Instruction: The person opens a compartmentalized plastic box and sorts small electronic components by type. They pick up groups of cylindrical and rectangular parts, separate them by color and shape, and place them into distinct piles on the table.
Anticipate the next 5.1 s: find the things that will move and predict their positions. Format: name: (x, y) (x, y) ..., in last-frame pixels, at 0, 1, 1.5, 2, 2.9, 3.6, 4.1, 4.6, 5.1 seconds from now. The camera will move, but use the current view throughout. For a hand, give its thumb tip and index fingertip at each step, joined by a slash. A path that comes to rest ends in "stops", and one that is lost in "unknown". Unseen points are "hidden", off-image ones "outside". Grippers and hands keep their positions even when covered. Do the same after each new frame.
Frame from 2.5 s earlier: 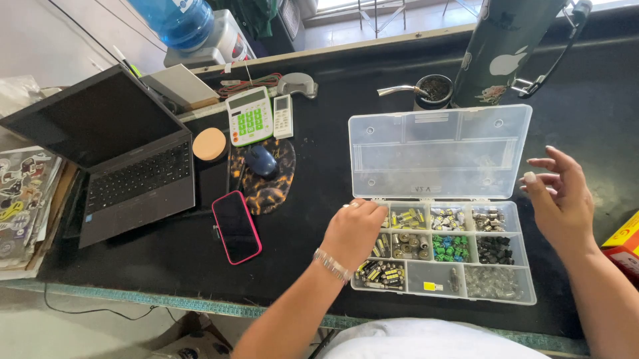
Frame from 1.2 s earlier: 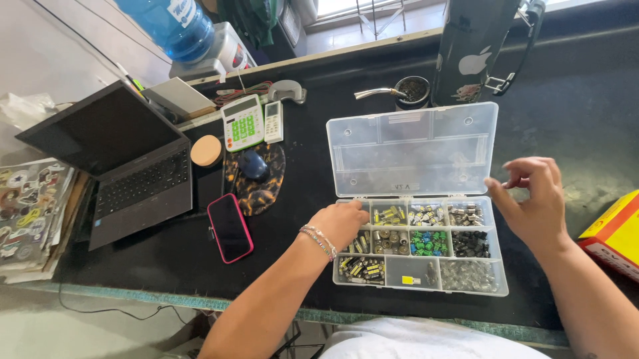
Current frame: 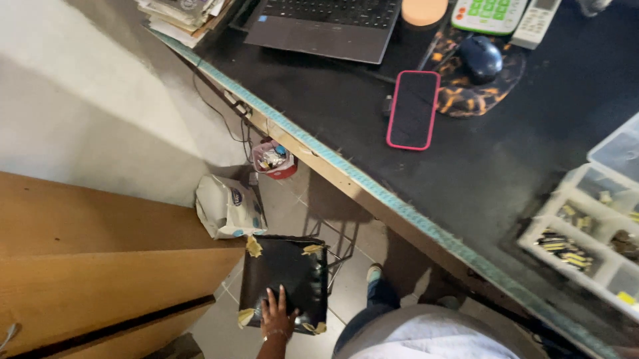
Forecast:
black padded stool with worn corners: (285, 283) (280, 296) (284, 299) outside outside (568, 351) hidden hidden hidden

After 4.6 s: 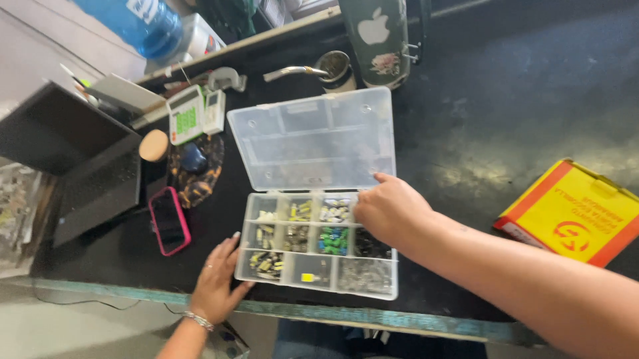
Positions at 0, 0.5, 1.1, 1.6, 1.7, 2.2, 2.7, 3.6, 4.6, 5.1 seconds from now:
bunch of small silver cylindrical bulbs: hidden hidden (366, 216) (309, 216) (311, 219) (323, 230) (312, 214) (321, 216) (331, 222) (323, 221)
left hand: (252, 281)/(244, 245) (252, 283)/(246, 250) (190, 278)/(190, 253) (286, 187)/(328, 195) (284, 194)/(331, 196) (299, 203)/(342, 206) (298, 198)/(319, 187) (300, 194)/(331, 191) (323, 213)/(338, 200) (306, 203)/(334, 198)
right hand: (377, 213)/(375, 228) (376, 216)/(381, 221) (360, 214)/(358, 211) (314, 215)/(307, 203) (318, 218)/(312, 207) (329, 233)/(319, 213) (372, 223)/(366, 210) (339, 207)/(338, 198) (375, 213)/(375, 210) (331, 226)/(317, 202)

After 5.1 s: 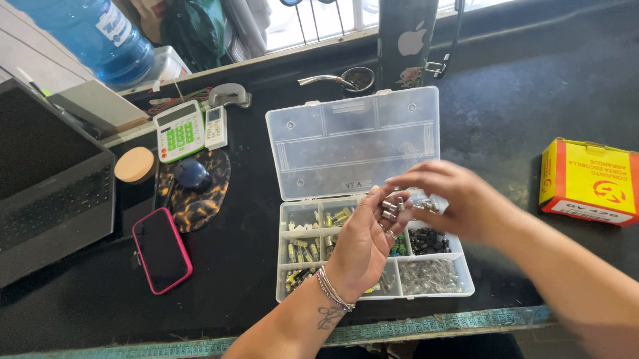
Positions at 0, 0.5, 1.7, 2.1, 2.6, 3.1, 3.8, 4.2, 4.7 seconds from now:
clear plastic compartment box with hinged lid: (361, 196) (361, 196) (361, 196) (361, 196) (354, 195) (344, 203) stops
bunch of small silver cylindrical bulbs: (390, 209) (399, 225) hidden (456, 178) stops
left hand: (373, 190)/(397, 185) (361, 190)/(399, 184) (272, 162)/(258, 139) (269, 155)/(256, 142) (268, 156)/(276, 154) (245, 159)/(271, 171) stops
right hand: (404, 212)/(390, 185) (397, 216)/(385, 211) (438, 176)/(431, 173) (408, 214)/(409, 218) (407, 213)/(404, 209) (472, 171)/(469, 168) (412, 213)/(423, 216) (415, 211)/(426, 216) (454, 174)/(450, 168)

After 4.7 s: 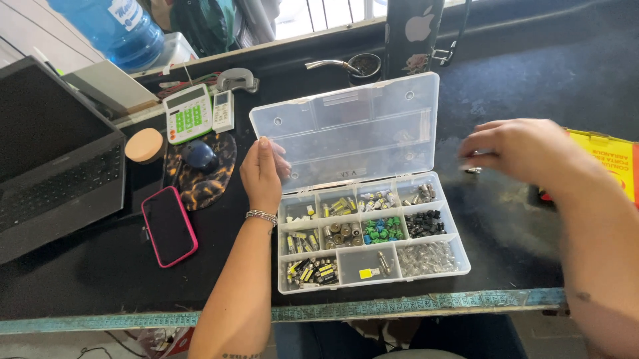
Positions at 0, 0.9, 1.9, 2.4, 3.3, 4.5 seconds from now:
right hand: (465, 161)/(460, 156) (429, 199)/(434, 203) (438, 169)/(427, 163) (409, 204)/(408, 204) (443, 164)/(434, 155) (410, 204)/(421, 204)

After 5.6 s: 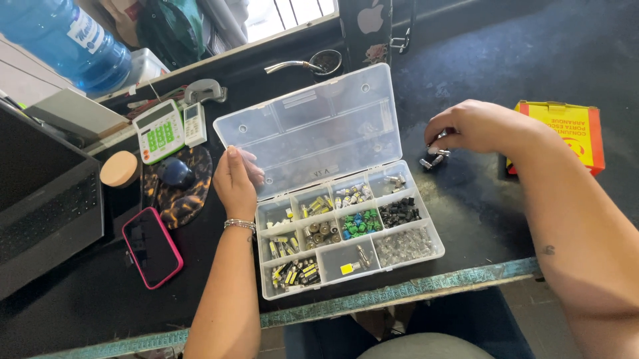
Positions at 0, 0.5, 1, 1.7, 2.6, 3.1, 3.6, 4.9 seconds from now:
left hand: (229, 151)/(255, 163) (227, 152)/(253, 162) (240, 149)/(214, 144) (257, 157)/(248, 151) (384, 178)/(399, 190) (384, 178)/(390, 189) (391, 190)/(384, 191) (403, 202)/(401, 189)
right hand: (434, 147)/(432, 147) (429, 154)/(428, 150) (401, 187)/(407, 184) (401, 192)/(397, 186) (424, 146)/(422, 140) (423, 144)/(420, 139) (421, 143)/(420, 139) (418, 150)/(418, 146)

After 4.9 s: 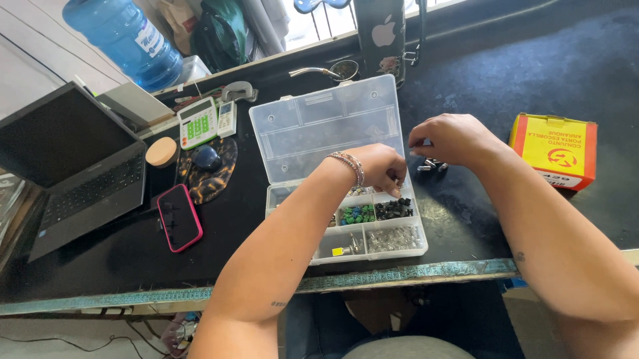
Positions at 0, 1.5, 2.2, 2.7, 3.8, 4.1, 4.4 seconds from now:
left hand: (398, 198)/(398, 186) (403, 159)/(400, 152) (403, 163)/(401, 155) (401, 158)/(395, 143) (405, 171)/(384, 160) (407, 171)/(393, 148) (401, 153)/(392, 124)
right hand: (416, 152)/(417, 148) (436, 148)/(447, 154) (397, 166)/(401, 152) (421, 147)/(419, 136) (398, 161)/(398, 154) (428, 147)/(429, 139) (415, 141)/(413, 137)

